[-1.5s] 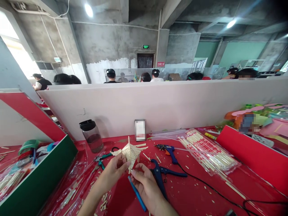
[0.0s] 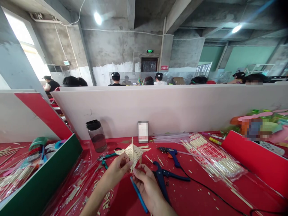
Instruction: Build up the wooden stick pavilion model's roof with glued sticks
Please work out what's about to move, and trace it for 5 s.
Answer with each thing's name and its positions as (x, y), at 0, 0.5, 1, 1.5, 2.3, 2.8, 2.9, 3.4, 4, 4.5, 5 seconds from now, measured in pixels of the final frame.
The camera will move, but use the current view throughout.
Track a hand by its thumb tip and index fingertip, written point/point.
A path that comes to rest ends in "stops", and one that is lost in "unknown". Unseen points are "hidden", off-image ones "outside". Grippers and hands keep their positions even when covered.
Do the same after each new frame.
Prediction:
blue hot glue gun: (171, 152) (171, 152) (171, 152) (171, 152) (173, 153) (172, 153) (172, 153) (172, 153) (172, 151) (161, 162) (160, 171)
left hand: (134, 161)/(128, 165) (134, 161)/(128, 165) (132, 164)/(130, 168) (135, 181)/(135, 186) (127, 168)/(124, 174) (127, 168)/(124, 174) (127, 168)/(125, 174) (128, 168)/(126, 174) (127, 170)/(125, 175) (128, 172)/(126, 178) (128, 172)/(127, 178)
right hand: (134, 170)/(139, 168) (134, 169)/(140, 169) (140, 176)/(145, 174) (137, 189)/(143, 182) (174, 160)/(178, 159) (177, 159)/(181, 161) (177, 159)/(181, 161) (178, 160)/(179, 160) (175, 161)/(171, 152) (156, 168)/(157, 170) (155, 175)/(156, 178)

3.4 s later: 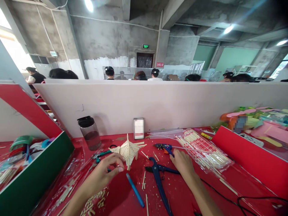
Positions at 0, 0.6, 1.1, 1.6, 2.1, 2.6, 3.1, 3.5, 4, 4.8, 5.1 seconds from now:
blue hot glue gun: (167, 148) (168, 147) (157, 157) (156, 166) (155, 168) (157, 165) (155, 168) (154, 169) stops
right hand: (172, 155)/(174, 155) (171, 156)/(166, 148) (153, 164)/(153, 166) (152, 171)/(152, 174) (151, 172)/(157, 177) (153, 169)/(156, 174) (150, 171)/(156, 177) (149, 172)/(156, 177) (150, 173)/(154, 176) (149, 175)/(157, 178) (149, 175)/(157, 177)

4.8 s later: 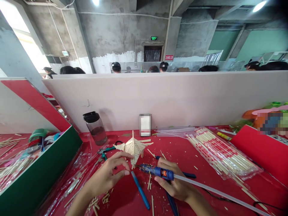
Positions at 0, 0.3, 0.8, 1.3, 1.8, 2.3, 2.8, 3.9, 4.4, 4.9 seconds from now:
blue hot glue gun: (161, 173) (162, 172) (160, 172) (167, 154) (155, 174) (174, 150) stops
left hand: (129, 169)/(128, 175) (130, 169)/(129, 174) (129, 169)/(128, 174) (128, 169)/(127, 175) (128, 169)/(126, 174) (127, 169)/(127, 174) (127, 170)/(127, 172) (134, 166)/(133, 170) (127, 156)/(127, 160) (132, 156)/(126, 162)
right hand: (155, 177)/(164, 180) (155, 176)/(164, 179) (155, 178)/(163, 181) (172, 165)/(172, 171) (162, 186)/(160, 183) (179, 162)/(176, 158) (176, 157)/(178, 152) (137, 171)/(134, 172) (139, 168)/(137, 172) (138, 167)/(137, 172)

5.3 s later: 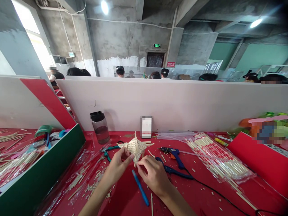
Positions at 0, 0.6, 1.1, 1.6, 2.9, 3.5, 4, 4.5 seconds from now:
left hand: (135, 154)/(128, 159) (135, 154)/(129, 158) (135, 154)/(129, 157) (129, 161)/(126, 167) unknown
right hand: (140, 164)/(138, 168) (140, 163)/(141, 163) (140, 163)/(140, 163) (146, 164)/(149, 169) (159, 192)/(155, 192) (159, 200)/(163, 205) (159, 201)/(160, 200) (161, 198)/(160, 201)

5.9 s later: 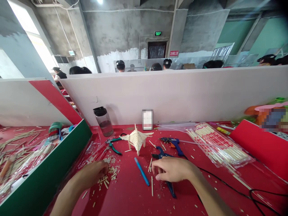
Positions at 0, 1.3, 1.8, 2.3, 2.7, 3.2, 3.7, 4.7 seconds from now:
right hand: (158, 179)/(157, 177) (159, 176)/(156, 173) (159, 176)/(155, 173) (158, 175)/(155, 172) (154, 177)/(152, 175) (135, 166)/(134, 168) (133, 165)/(134, 168) (136, 167)/(136, 169)

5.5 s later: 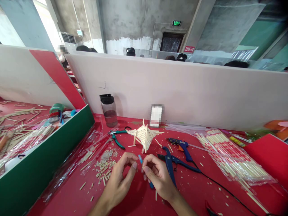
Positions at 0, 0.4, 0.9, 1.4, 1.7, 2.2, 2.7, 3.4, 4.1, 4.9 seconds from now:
short wooden stick piece: (143, 169) (143, 169) (144, 171) (143, 169) (143, 168) (143, 168) (142, 166) (141, 166) (141, 165) (146, 151)
left hand: (135, 163)/(138, 164) (142, 169)/(143, 175) (143, 172)/(143, 179) (138, 166)/(136, 169) (142, 169)/(140, 174) (140, 169)/(141, 173) (141, 166)/(141, 171) (138, 165)/(140, 169) (137, 167)/(140, 169) (142, 151)/(143, 153)
right hand: (144, 166)/(144, 169) (143, 168)/(144, 171) (145, 170)/(146, 174) (145, 167)/(145, 172) (144, 166)/(144, 171) (145, 166)/(144, 171) (145, 165)/(143, 171) (144, 167)/(144, 169) (144, 168)/(143, 169) (148, 154)/(148, 155)

